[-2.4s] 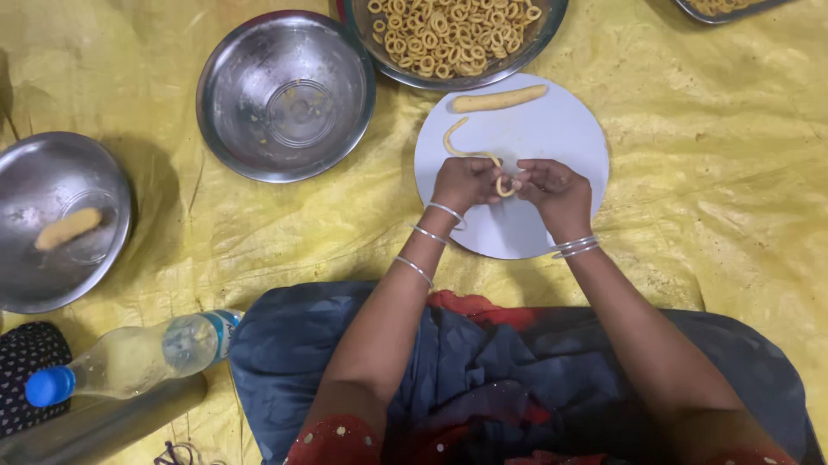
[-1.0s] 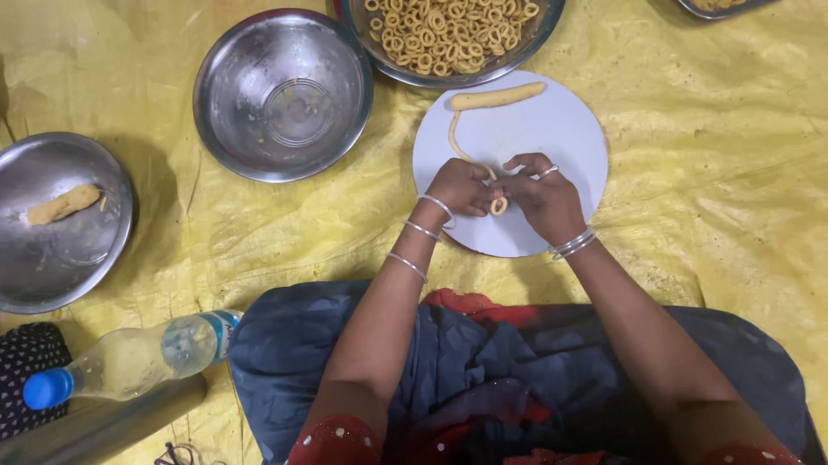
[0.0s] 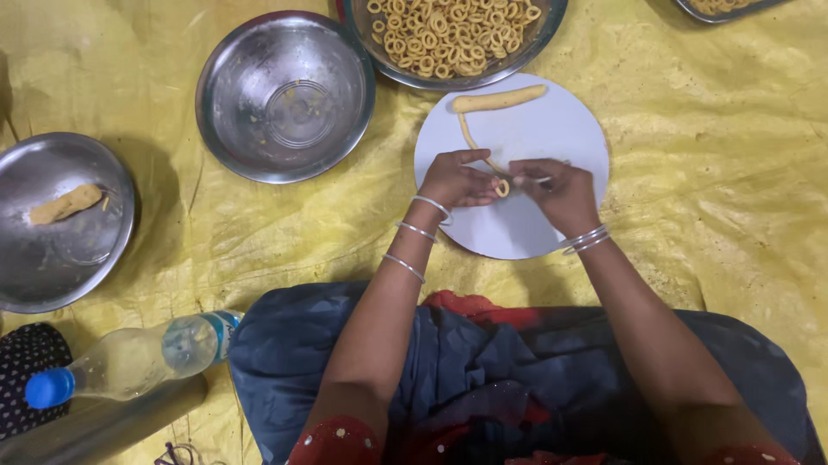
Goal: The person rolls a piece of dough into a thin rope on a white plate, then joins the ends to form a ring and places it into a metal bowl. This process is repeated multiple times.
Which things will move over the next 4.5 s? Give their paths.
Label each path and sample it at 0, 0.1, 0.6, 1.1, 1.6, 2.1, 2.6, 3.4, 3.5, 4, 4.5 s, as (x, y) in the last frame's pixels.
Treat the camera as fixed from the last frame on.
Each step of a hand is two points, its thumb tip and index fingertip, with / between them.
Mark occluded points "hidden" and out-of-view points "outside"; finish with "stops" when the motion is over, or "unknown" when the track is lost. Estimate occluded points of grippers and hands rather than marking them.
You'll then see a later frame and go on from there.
thin dough rope: (472, 143) (472, 143) (470, 143) (466, 140) (464, 135) (461, 134) (501, 172) (481, 164) (483, 167) (520, 182) hidden
small dough ring: (502, 189) (502, 189) (501, 193) (497, 184) (487, 175) (489, 180) (500, 142) hidden hidden hidden hidden
left hand: (491, 181)/(487, 154) (491, 183)/(488, 155) (495, 186)/(493, 160) (496, 180)/(500, 170) (487, 175)/(482, 149) (485, 183)/(485, 157) (461, 158)/(472, 135) (449, 159)/(451, 148) (443, 158)/(445, 147) (428, 149)/(433, 135) (415, 174)/(397, 146)
right hand: (522, 181)/(517, 164) (511, 186)/(510, 169) (507, 186)/(510, 171) (523, 173)/(522, 161) (523, 171)/(523, 159) (517, 176)/(513, 164) (512, 121)/(511, 105) (521, 191)/(520, 190) (526, 199)/(527, 200) (454, 203)/(477, 150) (440, 187)/(464, 135)

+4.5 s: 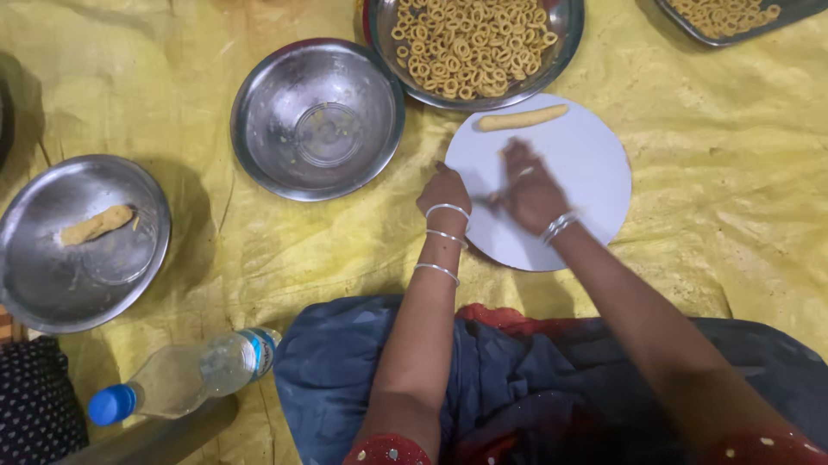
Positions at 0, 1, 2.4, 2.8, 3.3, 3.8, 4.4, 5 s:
thin dough rope: hidden hidden hidden hidden (479, 184) (497, 200) (500, 199) (546, 177)
right hand: (483, 200)/(506, 148) (471, 212)/(484, 153) (478, 242)/(480, 172) (480, 241)/(475, 174) (494, 196)/(493, 154) (541, 235)/(543, 225) (553, 225)/(555, 225) (583, 204)/(603, 177)

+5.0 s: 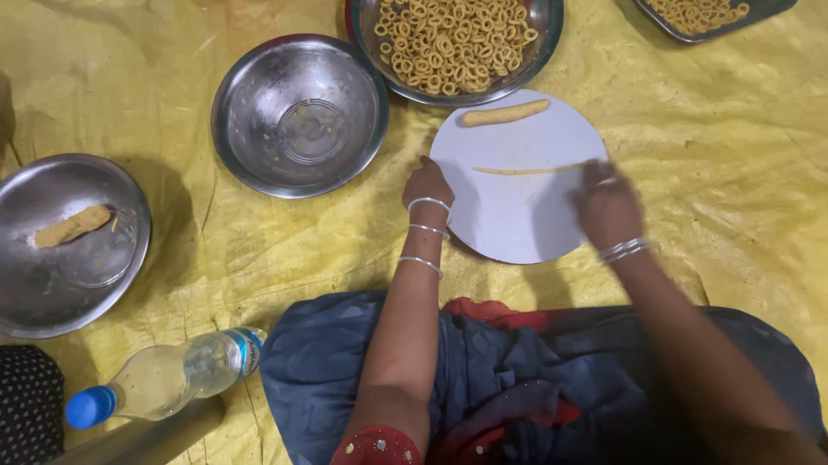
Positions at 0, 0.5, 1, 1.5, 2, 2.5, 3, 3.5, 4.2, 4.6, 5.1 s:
thin dough rope: (528, 171) (533, 178) (531, 172) (528, 165) (523, 181) (516, 195) (520, 176) (521, 163) (534, 175) (525, 193) (529, 198)
right hand: (564, 197)/(583, 170) (468, 220)/(493, 169) (462, 210)/(490, 162) (456, 195)/(470, 144) (490, 224)/(508, 174) (494, 243)/(526, 189) (522, 196)/(555, 150) (521, 170)/(555, 129) (465, 202)/(490, 150) (462, 239)/(481, 188) (466, 257)/(480, 200)

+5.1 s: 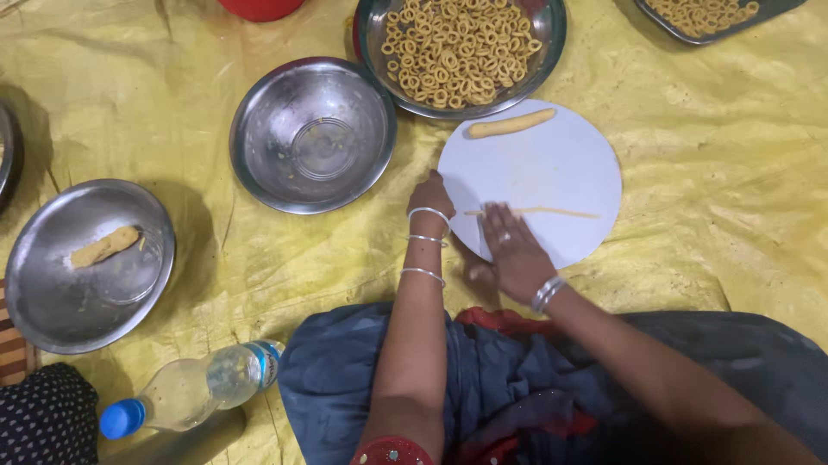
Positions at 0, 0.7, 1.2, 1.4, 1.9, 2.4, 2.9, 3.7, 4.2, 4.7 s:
thin dough rope: (533, 209) (530, 209) (525, 190) (531, 202) (523, 201) (529, 169) (532, 191) (529, 174) (533, 183) (487, 187)
left hand: (450, 212)/(432, 174) (437, 192)/(428, 167) (435, 191)/(429, 170) (436, 191)/(429, 167) (436, 191)/(429, 168) (436, 188)/(430, 167) (443, 196)/(442, 189) (538, 189)/(517, 155) (535, 192)/(537, 184) (544, 200)/(544, 194)
right hand: (472, 269)/(485, 212) (471, 264)/(470, 207) (491, 238)/(509, 181) (499, 259)/(511, 204) (508, 259)/(517, 203) (531, 191)/(550, 145) (601, 212)/(603, 191) (567, 203)/(563, 193) (565, 195)/(558, 188) (557, 204)/(562, 196)

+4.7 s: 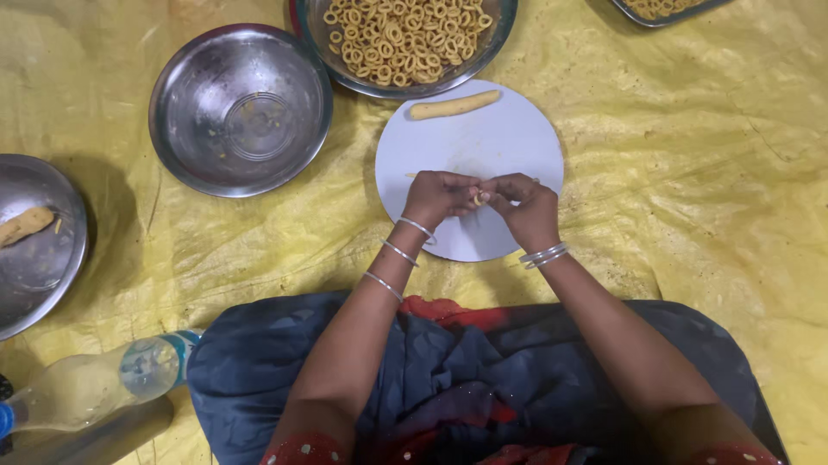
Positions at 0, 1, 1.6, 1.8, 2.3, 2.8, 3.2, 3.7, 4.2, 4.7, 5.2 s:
thin dough rope: (417, 174) (458, 185) (466, 186) (480, 187) (479, 189) (481, 193) (459, 184) (455, 173) (453, 176) (460, 182) (470, 187)
small dough ring: hidden hidden hidden hidden hidden hidden hidden (482, 191) (480, 199) (483, 208) (477, 205)
left hand: (474, 190)/(477, 183) (472, 208)/(462, 172) (465, 202)/(464, 173) (469, 198)/(472, 188) (461, 177)/(459, 157) (458, 188)/(452, 186) (473, 193)/(476, 187) (473, 182)/(473, 187) (474, 188)/(475, 198) (479, 200)/(479, 207) (476, 198)/(475, 204)
right hand: (485, 195)/(491, 187) (488, 197)/(483, 185) (498, 189)/(495, 181) (498, 189)/(495, 180) (497, 193)/(495, 183) (496, 192)/(496, 181) (503, 186)/(500, 169) (487, 189)/(488, 181) (486, 196)/(487, 188) (495, 192)/(486, 184) (502, 186)/(495, 182)

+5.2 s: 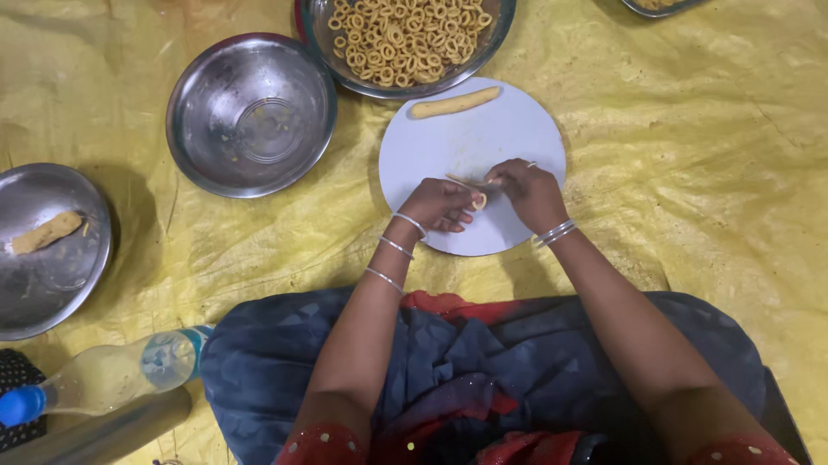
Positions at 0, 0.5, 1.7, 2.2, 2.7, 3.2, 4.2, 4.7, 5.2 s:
thin dough rope: (468, 183) (472, 182) (481, 182) (481, 182) (476, 164) (480, 176) hidden hidden hidden
small dough ring: hidden hidden hidden hidden (483, 186) (481, 196) (480, 189) (454, 129) hidden
left hand: (475, 195)/(476, 201) (477, 195)/(473, 200) (465, 187)/(457, 173) (468, 181)/(473, 177) (473, 177)/(475, 175) (478, 191)/(468, 158) (474, 180)/(479, 175) (445, 127)/(447, 120) (456, 115)/(461, 94)
right hand: (500, 182)/(493, 178) (496, 183)/(493, 177) (493, 178)/(492, 170) (502, 176)/(498, 167) (486, 186)/(487, 175) (485, 192)/(487, 178) (513, 170)/(508, 168) (508, 178)/(503, 176) (509, 177)/(501, 168)

